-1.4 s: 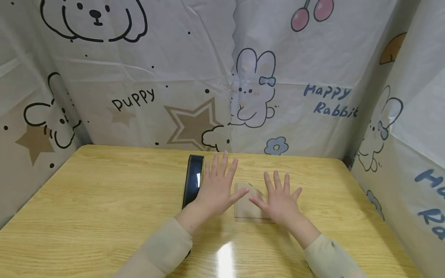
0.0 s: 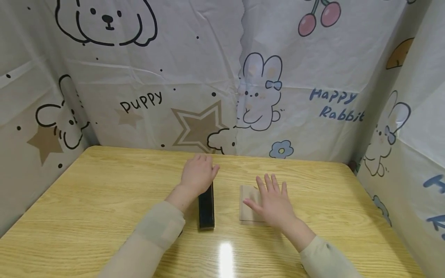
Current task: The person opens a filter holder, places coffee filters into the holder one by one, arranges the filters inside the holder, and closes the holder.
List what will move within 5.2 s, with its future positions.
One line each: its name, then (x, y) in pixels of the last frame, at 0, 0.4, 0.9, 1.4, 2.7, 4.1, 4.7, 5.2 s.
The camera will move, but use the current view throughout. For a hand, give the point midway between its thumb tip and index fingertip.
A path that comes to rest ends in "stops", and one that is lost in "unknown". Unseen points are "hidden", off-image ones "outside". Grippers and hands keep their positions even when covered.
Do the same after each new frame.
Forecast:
black filter holder with clear hinged lid: (207, 199) (216, 203) (226, 211) (222, 210) (219, 206) (220, 213) (219, 213) (209, 213)
left hand: (209, 166) (217, 171) (223, 173) (220, 176) (210, 192) (206, 190) (201, 198) (196, 196)
right hand: (246, 186) (241, 185) (225, 190) (219, 198) (221, 200) (234, 189) (237, 191) (232, 190)

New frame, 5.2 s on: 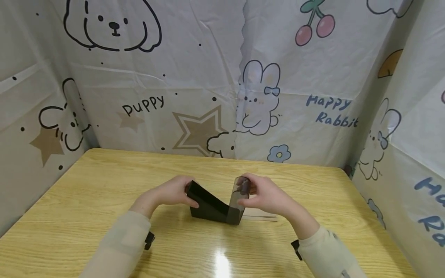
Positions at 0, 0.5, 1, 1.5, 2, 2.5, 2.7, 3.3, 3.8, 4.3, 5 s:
brown paper coffee filter: (257, 210) (257, 210) (257, 210) (257, 210) (257, 210) (257, 210) (257, 210) (257, 210) (257, 210) (251, 194) (260, 173)
left hand: (196, 198) (192, 196) (186, 195) stops
right hand: (232, 192) (228, 189) (236, 190) (244, 192) (249, 196) (251, 195) (259, 194) (264, 194) (256, 197) (262, 193) (273, 174)

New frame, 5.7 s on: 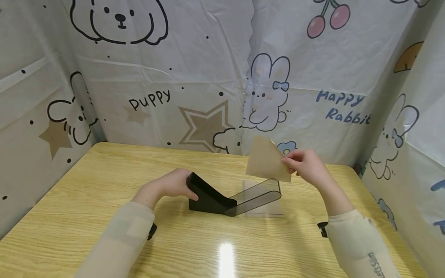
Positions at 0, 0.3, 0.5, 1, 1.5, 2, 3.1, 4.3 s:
brown paper coffee filter: (266, 161) (262, 156) (257, 155) (245, 161) (232, 170) (226, 175) (219, 184) (217, 190)
right hand: (276, 161) (273, 157) (269, 157) (257, 163) (243, 171) (237, 176) (228, 185) (224, 192)

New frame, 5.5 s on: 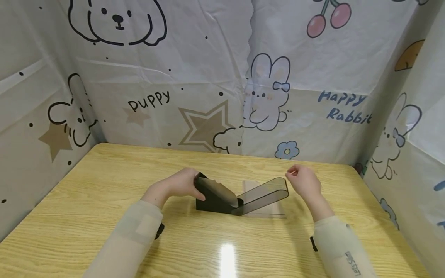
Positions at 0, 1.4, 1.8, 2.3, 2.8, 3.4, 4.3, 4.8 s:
brown paper coffee filter: (262, 201) (264, 190) (268, 178) (274, 164) (266, 158) (248, 161) (230, 175) (224, 181)
right hand: (279, 172) (269, 185) (276, 174) (283, 163) (277, 156) (261, 160) (241, 174) (235, 180)

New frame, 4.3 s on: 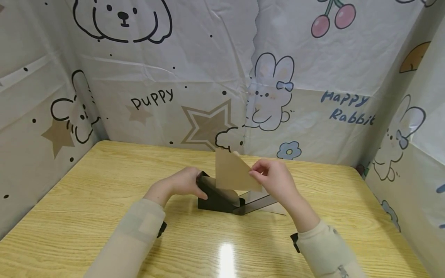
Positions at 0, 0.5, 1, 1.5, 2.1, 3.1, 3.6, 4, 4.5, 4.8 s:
brown paper coffee filter: (234, 172) (228, 178) (221, 182) (220, 188) stops
brown paper coffee filter: (266, 202) (266, 202) (266, 202) (266, 202) (266, 202) (266, 202) (263, 194) (267, 186) (278, 168) (279, 159)
right hand: (244, 172) (238, 179) (231, 185) (229, 194) (230, 188) (270, 185) (267, 196) (274, 184) (283, 169) (286, 162)

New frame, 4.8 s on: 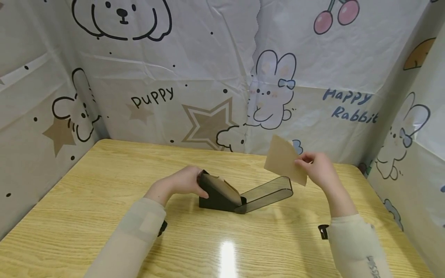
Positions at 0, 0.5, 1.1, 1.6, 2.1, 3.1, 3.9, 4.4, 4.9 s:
brown paper coffee filter: (284, 161) (282, 154) (265, 153) (245, 164) (230, 171) (223, 184) (221, 188) stops
right hand: (288, 161) (287, 156) (273, 156) (253, 166) (238, 173) (228, 187) (226, 194) (242, 179) (267, 184)

